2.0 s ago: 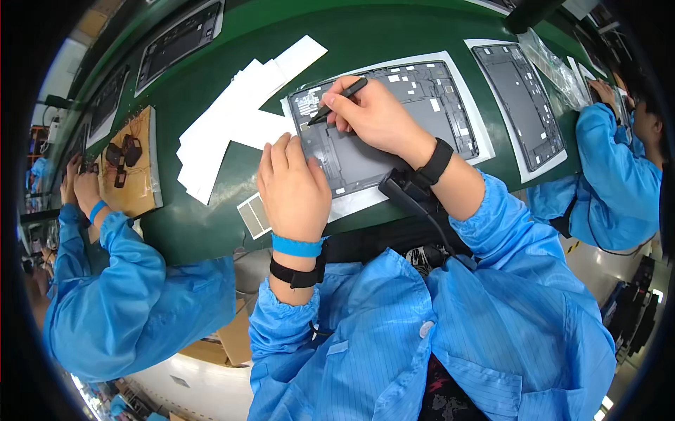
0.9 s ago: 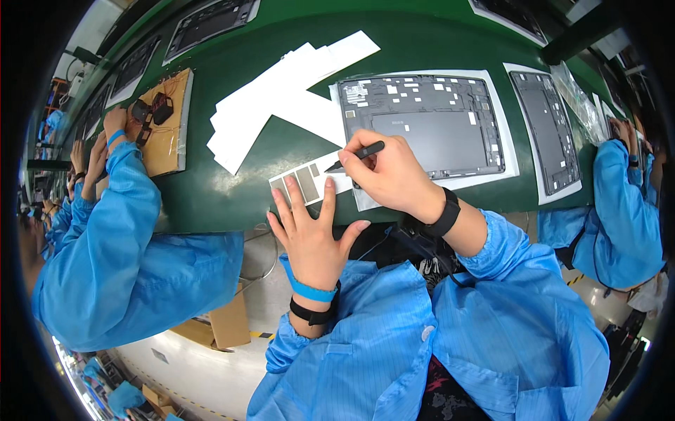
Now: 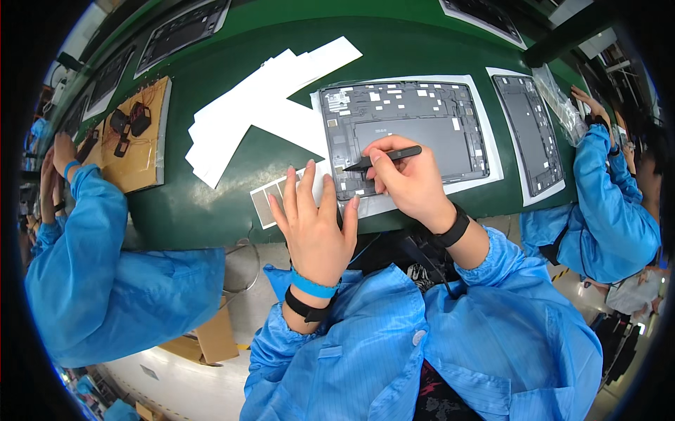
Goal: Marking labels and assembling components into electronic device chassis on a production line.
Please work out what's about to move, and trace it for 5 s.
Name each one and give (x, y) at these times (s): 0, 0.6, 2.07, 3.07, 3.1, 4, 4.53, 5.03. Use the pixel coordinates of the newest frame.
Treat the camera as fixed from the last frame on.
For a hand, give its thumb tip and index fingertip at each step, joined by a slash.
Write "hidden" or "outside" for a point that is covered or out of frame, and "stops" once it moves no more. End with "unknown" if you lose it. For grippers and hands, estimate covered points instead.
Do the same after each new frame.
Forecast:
black tweezers: (383, 159) (382, 161) (468, 125) (505, 146) (505, 146) (505, 147) (512, 144) (491, 164)
left hand: (348, 202)/(328, 181) (344, 202)/(331, 182) (343, 220)/(310, 183) unknown
right hand: (372, 153)/(364, 154) (372, 157)/(365, 160) (463, 117)/(450, 111) (499, 142)/(491, 140) (499, 142)/(490, 139) (500, 144)/(492, 142) (510, 136)/(499, 125) (485, 166)/(487, 148)

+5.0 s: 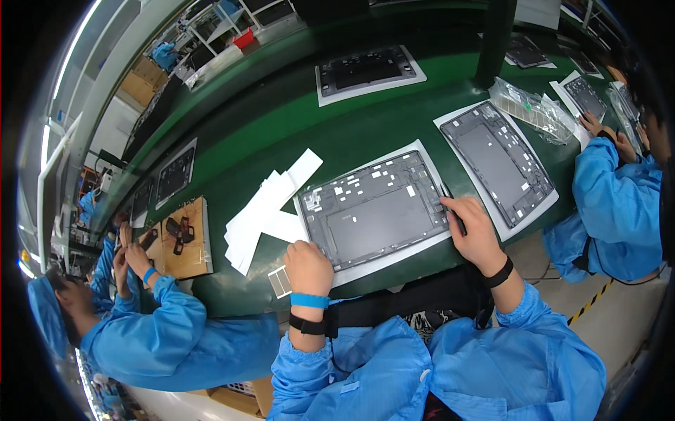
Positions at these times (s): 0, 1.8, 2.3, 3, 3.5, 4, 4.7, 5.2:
black tweezers: (455, 214) (463, 216) (469, 197) (322, 246) (316, 249) (352, 203) (350, 200) (365, 185)
gray tablet chassis on white sheet: (371, 210) (218, 146) stops
gray tablet chassis on white sheet: (367, 72) (334, 81) (381, 208) (376, 214) stops
left hand: (314, 242)/(307, 248) (276, 83)/(281, 86) (322, 251)/(318, 239) (335, 292)/(310, 269) (341, 287)/(318, 268) (335, 270)/(318, 253) (344, 254)/(327, 233) (350, 252)/(327, 227)
right hand: (452, 217)/(445, 201) (460, 217)/(457, 202) (459, 210)/(460, 186) (313, 251)/(313, 250) (308, 253)/(310, 251) (347, 202)/(339, 199) (342, 201)/(341, 201) (359, 175)/(356, 181)

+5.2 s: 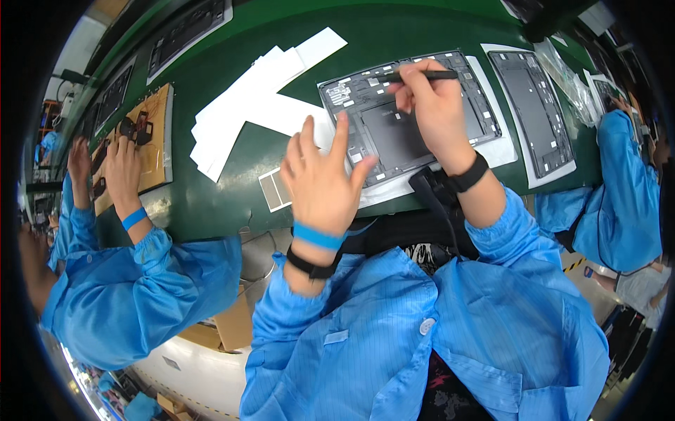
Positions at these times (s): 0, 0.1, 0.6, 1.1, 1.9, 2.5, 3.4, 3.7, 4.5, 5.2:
black tweezers: (415, 77) (397, 109) (328, 152) (391, 128) (399, 149) (411, 130) (455, 92) (516, 99) (507, 102) (502, 138)
left hand: (368, 159)/(343, 121) (354, 194)/(323, 152) (357, 217)/(322, 181) (359, 212)/(324, 172) unknown
right hand: (411, 63)/(402, 70) (383, 101)/(380, 111) (317, 158)/(317, 159) (380, 123)/(369, 118) (384, 151)/(380, 148) (389, 130)/(383, 131) (444, 86)/(432, 80) (512, 95)/(505, 84) (501, 103)/(499, 91) (494, 151)/(495, 127)

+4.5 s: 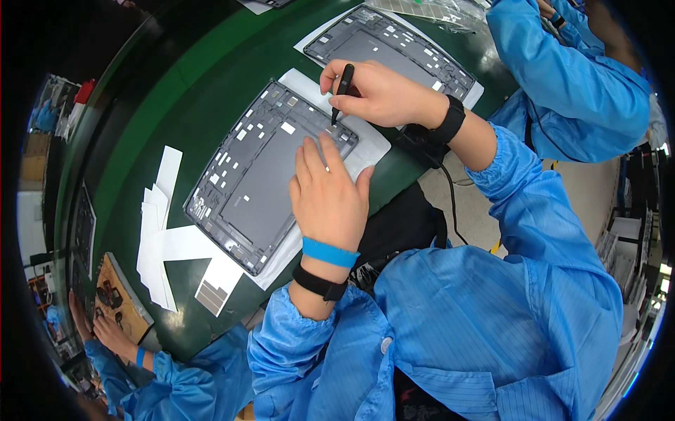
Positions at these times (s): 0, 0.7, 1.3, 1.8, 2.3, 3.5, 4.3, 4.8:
black tweezers: (342, 94) (361, 133) (370, 140) (364, 138) (363, 143) (370, 132) (236, 265) (255, 239)
gray tablet chassis on white sheet: (269, 174) (268, 174) (185, 136) (135, 129) (121, 149) stops
gray tablet chassis on white sheet: hidden hidden outside outside outside (240, 208) stops
left hand: (365, 168)/(322, 136) (217, 239)/(211, 246) (115, 195)/(122, 183) (104, 152)/(104, 147) (228, 39)/(220, 43) (226, 273)/(231, 284) (282, 292)/(246, 275) (266, 292)/(238, 280)
right hand: (333, 102)/(327, 89) (362, 152)/(345, 130) (366, 157)/(360, 139) (364, 158)/(357, 138) (363, 162)/(354, 140) (359, 139)/(351, 117) (226, 274)/(231, 269) (243, 244)/(237, 237)

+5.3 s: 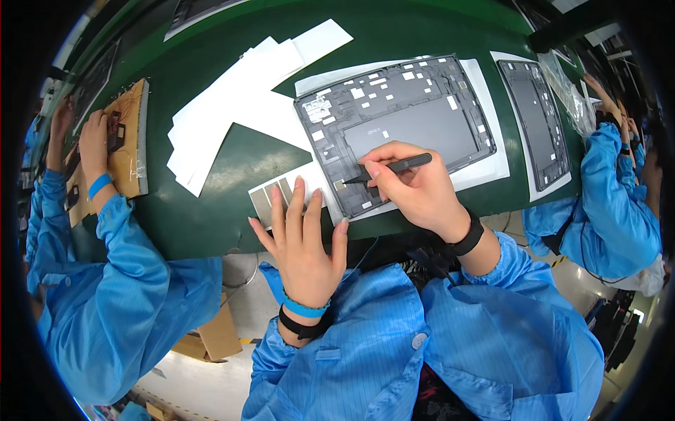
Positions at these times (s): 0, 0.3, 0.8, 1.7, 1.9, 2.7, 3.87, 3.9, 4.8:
black tweezers: (388, 169) (386, 173) (381, 185) (363, 115) (362, 116) (388, 132) (512, 123) (509, 123) (505, 119)
left hand: (338, 225)/(318, 194) (361, 221)/(334, 186) (329, 240)/(314, 208) (318, 172)/(300, 152) (323, 172)/(303, 150) (316, 233)/(278, 193) (465, 194)/(464, 151) (475, 187)/(474, 144) (478, 174)/(475, 132)
right hand: (371, 168)/(364, 165) (368, 170)/(363, 169) (361, 182)/(361, 188) (351, 110)/(344, 112) (346, 113)/(342, 116) (369, 123)/(369, 136) (509, 117)/(496, 111) (506, 117)/(494, 111) (498, 120)/(492, 113)

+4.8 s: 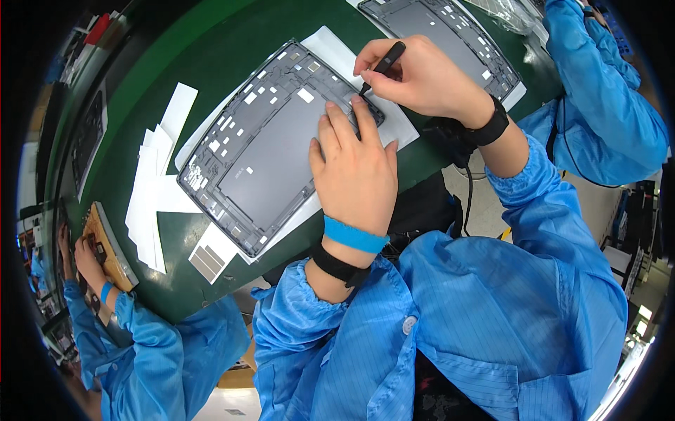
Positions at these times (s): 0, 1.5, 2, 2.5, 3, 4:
black tweezers: (381, 69) (402, 96) (400, 97) (407, 96) (417, 97) (230, 221)
gray tablet chassis on white sheet: (276, 149) (162, 49) (143, 71) stops
gray tablet chassis on white sheet: hidden outside outside outside (270, 147) (272, 138)
left hand: (388, 143)/(356, 102) (105, 80)/(107, 76) outside outside (204, 216)/(208, 215) (280, 255)/(244, 238)
right hand: (368, 77)/(364, 71) (390, 113)/(388, 100) (386, 120)/(383, 104) (406, 100)/(404, 87) (393, 108)/(391, 85) (222, 230)/(223, 228)

